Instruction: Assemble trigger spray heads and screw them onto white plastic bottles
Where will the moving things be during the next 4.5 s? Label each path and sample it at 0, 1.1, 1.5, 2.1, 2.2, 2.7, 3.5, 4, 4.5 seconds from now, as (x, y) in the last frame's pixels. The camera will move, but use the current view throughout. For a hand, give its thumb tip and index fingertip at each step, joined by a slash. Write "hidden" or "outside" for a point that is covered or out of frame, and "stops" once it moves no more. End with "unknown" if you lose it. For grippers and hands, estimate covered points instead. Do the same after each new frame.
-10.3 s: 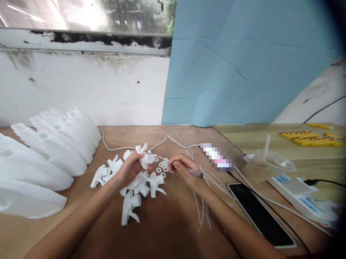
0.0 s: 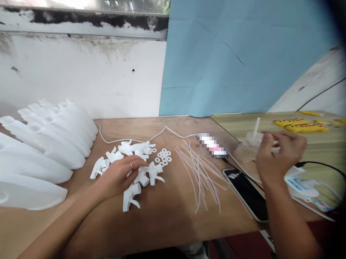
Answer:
white ring gasket: hidden hidden (162, 163) (162, 163) (162, 164) (156, 171) hidden hidden hidden
left hand: (137, 170)/(150, 169) (152, 188)/(158, 177) (145, 177)/(151, 172) (147, 176)/(151, 175) (147, 177)/(151, 175) (147, 177)/(150, 175) (153, 178)/(159, 173) (154, 178)/(157, 175) (153, 178)/(155, 171)
right hand: (261, 135)/(263, 134) (169, 165)/(163, 165) (169, 166)/(162, 166) (167, 162)/(166, 165) (164, 166)/(163, 168) (162, 180)/(158, 177) (158, 180)/(156, 175) (158, 177)/(156, 175) (160, 182)/(151, 173)

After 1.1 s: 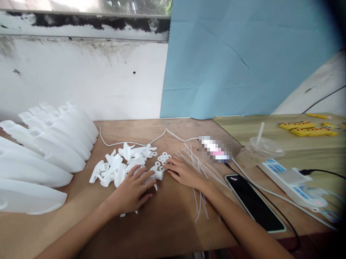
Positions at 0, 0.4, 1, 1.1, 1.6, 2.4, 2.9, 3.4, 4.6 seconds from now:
white trigger spray head: (156, 175) (152, 174) (155, 180) (155, 180) (154, 181) (158, 181) stops
white ring gasket: hidden (163, 169) (163, 169) (162, 170) (155, 178) hidden hidden hidden hidden
left hand: (151, 195)/(158, 183) (145, 184)/(151, 178) (147, 183)/(150, 181) (147, 183)/(150, 181) (147, 184)/(150, 182) (153, 185)/(159, 180) (153, 185)/(157, 182) (153, 185)/(155, 178) (153, 187)/(157, 175)
right hand: (169, 171)/(163, 171) (169, 172)/(162, 171) (167, 169)/(166, 171) (164, 173)/(163, 175) (161, 187)/(158, 184) (157, 187)/(156, 182) (158, 184)/(156, 182) (159, 189)/(150, 180) (211, 139)/(212, 133)

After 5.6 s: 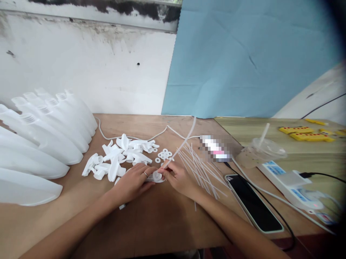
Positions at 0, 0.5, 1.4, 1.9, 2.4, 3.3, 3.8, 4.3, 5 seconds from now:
white trigger spray head: (156, 177) (156, 177) (157, 176) (163, 206) (212, 146) (300, 77) (189, 112) (182, 138) (185, 147)
white plastic bottle: (26, 188) (26, 188) (26, 188) (26, 188) outside (86, 159) (153, 162) (162, 174) (167, 187)
thin translucent dip tube: (184, 142) (180, 142) (162, 144) (173, 150) (178, 141) (189, 123) hidden hidden hidden
left hand: (153, 182)/(158, 171) (153, 182)/(158, 170) (155, 179)/(158, 170) (128, 190)/(128, 172) (3, 173)/outside (129, 151)/(131, 133) (182, 159)/(152, 118) (170, 156)/(151, 141) (189, 148)/(188, 138)
right hand: (159, 170)/(161, 174) (158, 171)/(160, 174) (164, 170)/(159, 167) (173, 195)/(160, 195) (204, 153)/(205, 144) (296, 89)/(251, 91) (180, 133)/(175, 121) (178, 151)/(174, 141) (179, 158)/(172, 155)

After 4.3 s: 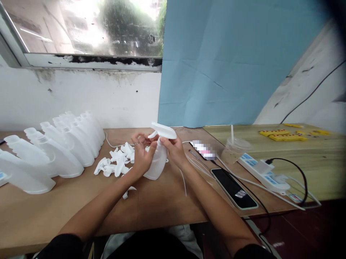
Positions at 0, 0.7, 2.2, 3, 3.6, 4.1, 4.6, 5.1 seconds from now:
white trigger spray head: (163, 132) (163, 134) (160, 138) (159, 139) (159, 141) (159, 142) (159, 141) (156, 98)
white plastic bottle: (156, 161) (158, 167) (158, 169) (158, 170) (159, 173) (159, 174) (159, 173) (154, 134)
left hand: (157, 142)/(146, 136) (163, 132)/(164, 129) (160, 135)/(156, 137) (141, 124)/(142, 124) (147, 181)/(150, 171) (150, 183)/(157, 171) (149, 182)/(154, 171) (157, 139)/(150, 139)
right hand: (161, 138)/(160, 135) (160, 140)/(159, 142) (162, 145)/(157, 143) (153, 155)/(150, 147) (154, 156)/(151, 151) (155, 158)/(147, 146) (154, 156)/(150, 147) (157, 149)/(161, 132)

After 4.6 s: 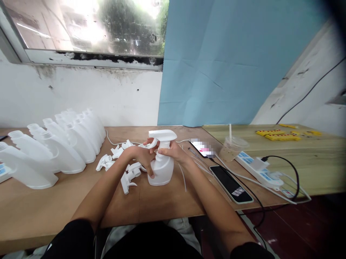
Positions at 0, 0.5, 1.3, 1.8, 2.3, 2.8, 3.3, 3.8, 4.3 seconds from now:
white trigger spray head: (163, 137) (159, 96) (158, 106) stops
white plastic bottle: (161, 168) (156, 132) (155, 127) (155, 122) stops
white trigger spray head: hidden hidden (134, 167) (134, 167) (134, 167) (139, 168) (149, 175) (151, 171) (150, 170)
left hand: (151, 177)/(156, 167) (158, 136)/(152, 136) (125, 114)/(125, 115) (98, 109)/(100, 111) (119, 128)/(119, 131) (137, 175)/(142, 166) (144, 176)/(148, 175) (150, 166)/(152, 171) (150, 164)/(150, 170)
right hand: (157, 151)/(152, 144) (158, 145)/(163, 130) (153, 132)/(157, 126) (154, 128)/(158, 122) (156, 128)/(158, 123) (194, 153)/(192, 154) (231, 179)/(225, 174) (241, 188)/(229, 182) (246, 190)/(235, 189)

